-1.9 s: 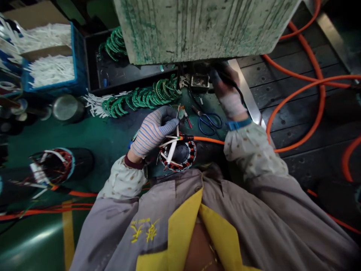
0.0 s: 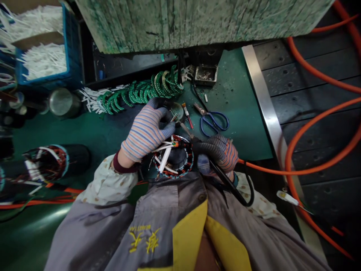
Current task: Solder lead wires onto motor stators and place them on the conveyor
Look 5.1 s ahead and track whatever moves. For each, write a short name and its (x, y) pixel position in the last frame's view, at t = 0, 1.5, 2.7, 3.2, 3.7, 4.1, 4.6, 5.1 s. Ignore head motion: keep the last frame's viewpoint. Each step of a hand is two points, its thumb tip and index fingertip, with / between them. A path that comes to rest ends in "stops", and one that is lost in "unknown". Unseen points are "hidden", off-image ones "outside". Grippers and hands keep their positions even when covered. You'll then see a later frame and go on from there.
black corded soldering iron: (206, 148) (194, 127) (203, 148) (193, 126) (201, 141) (202, 145) (192, 126) (201, 144)
left hand: (171, 124)/(168, 124) (173, 122)/(168, 124) (168, 122)/(167, 122) (169, 120)/(166, 122) stops
right hand: (196, 152)/(187, 147) (188, 123)/(179, 117) (192, 149)/(185, 146) (181, 124)/(176, 114) (190, 138)/(184, 134) (191, 146)/(184, 146) (183, 122)/(176, 115) (190, 145)/(182, 144)

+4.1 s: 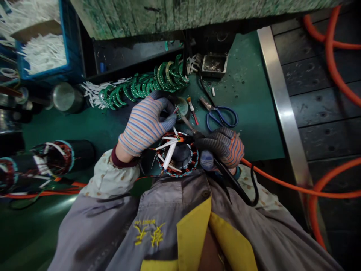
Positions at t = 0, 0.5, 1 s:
black corded soldering iron: (208, 143) (197, 123) (207, 141)
right hand: (195, 143)/(188, 143) (188, 118)/(180, 110) (194, 143)/(187, 142)

